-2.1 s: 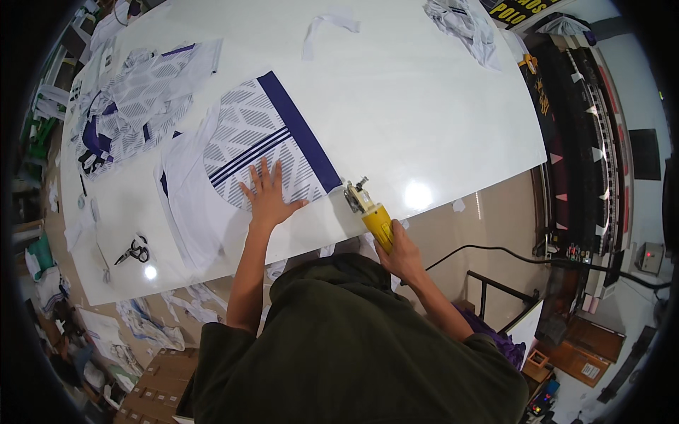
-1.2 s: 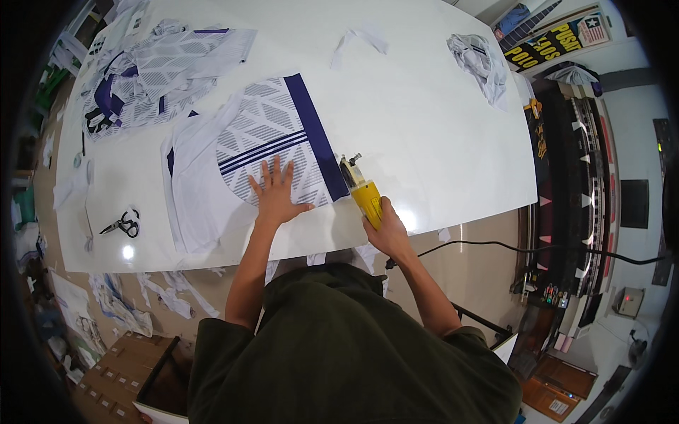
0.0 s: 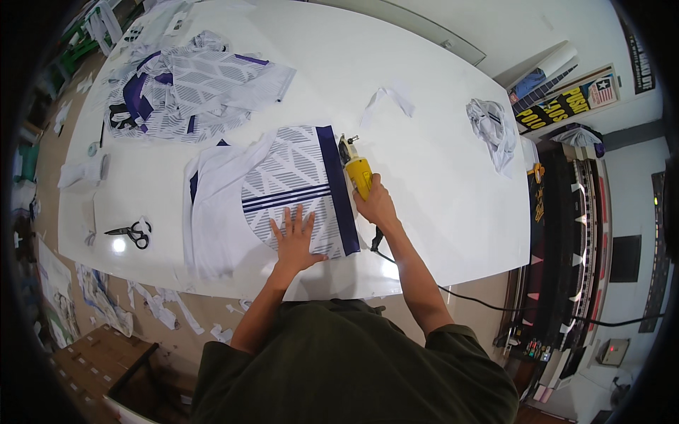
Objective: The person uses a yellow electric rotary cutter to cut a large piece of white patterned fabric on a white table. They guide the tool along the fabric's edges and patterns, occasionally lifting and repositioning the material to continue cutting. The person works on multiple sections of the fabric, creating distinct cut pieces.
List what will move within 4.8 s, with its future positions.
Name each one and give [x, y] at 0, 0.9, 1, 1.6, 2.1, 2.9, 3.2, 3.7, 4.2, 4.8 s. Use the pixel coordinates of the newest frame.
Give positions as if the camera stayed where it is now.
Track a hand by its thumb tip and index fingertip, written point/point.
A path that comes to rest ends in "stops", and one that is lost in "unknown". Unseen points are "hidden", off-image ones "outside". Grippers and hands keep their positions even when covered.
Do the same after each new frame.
yellow electric rotary cutter: [358, 172] [355, 114] [363, 117] [478, 188] [468, 217] [412, 278] [413, 257] [410, 248] [408, 236] [411, 202]
white patterned fabric panel with navy band: [274, 201] [274, 201] [276, 210] [372, 209] [359, 163] [332, 183] stops
left hand: [325, 260]/[311, 215] [318, 248]/[303, 219] [304, 216]/[283, 196] [390, 189]/[387, 174] [368, 94]/[357, 73] [292, 246]/[299, 196] [293, 246]/[299, 195] unknown
right hand: [357, 192]/[373, 182] [352, 128]/[368, 125] [361, 133]/[377, 130] [475, 197]/[479, 197] [466, 228]/[470, 227] [410, 297]/[424, 284] [410, 277]/[425, 264] [410, 270]/[423, 256] [406, 256]/[419, 247] [406, 222]/[422, 214]

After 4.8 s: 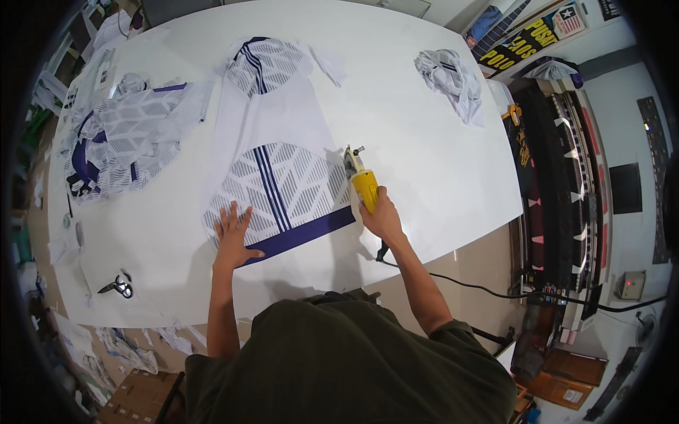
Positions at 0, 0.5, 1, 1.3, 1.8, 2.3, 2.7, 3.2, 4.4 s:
yellow electric rotary cutter: [363, 183] [421, 239] [421, 230] [386, 248] [353, 280] [345, 266] [350, 246] [361, 209] [354, 143]
white patterned fabric panel with navy band: [277, 184] [266, 189] [299, 166] [300, 166] [292, 176] stops
left hand: [259, 259]/[249, 208] [259, 139]/[245, 124] [381, 163]/[381, 148] [311, 218]/[294, 178] [289, 242]/[279, 193] unknown
right hand: [363, 206]/[379, 193] [414, 255]/[428, 247] [418, 247]/[429, 240] [387, 271]/[402, 256] [349, 304]/[366, 291] [337, 287]/[356, 280] [341, 267]/[361, 261] [354, 230]/[372, 224] [364, 165]/[371, 149]

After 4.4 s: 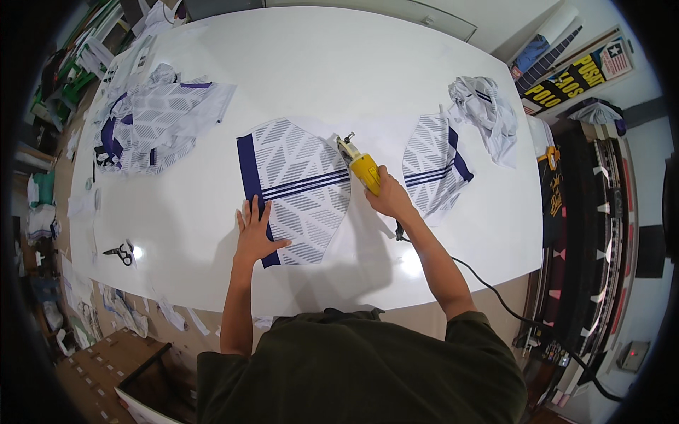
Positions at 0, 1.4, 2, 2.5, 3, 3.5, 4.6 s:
yellow electric rotary cutter: [362, 167] [319, 126] [303, 114] [322, 254] [295, 235] [288, 215] [277, 179]
white patterned fabric panel with navy band: [297, 189] [297, 189] [269, 202] [212, 222] stops
left hand: [290, 245]/[267, 202] [311, 242]/[280, 205] [251, 255]/[229, 217] [242, 256]/[215, 223] [246, 252]/[219, 220] unknown
right hand: [368, 192]/[380, 176] [335, 145]/[337, 127] [316, 135]/[326, 117] [332, 275]/[342, 252] [297, 259]/[313, 241] [289, 239]/[307, 224] [272, 202]/[296, 190]

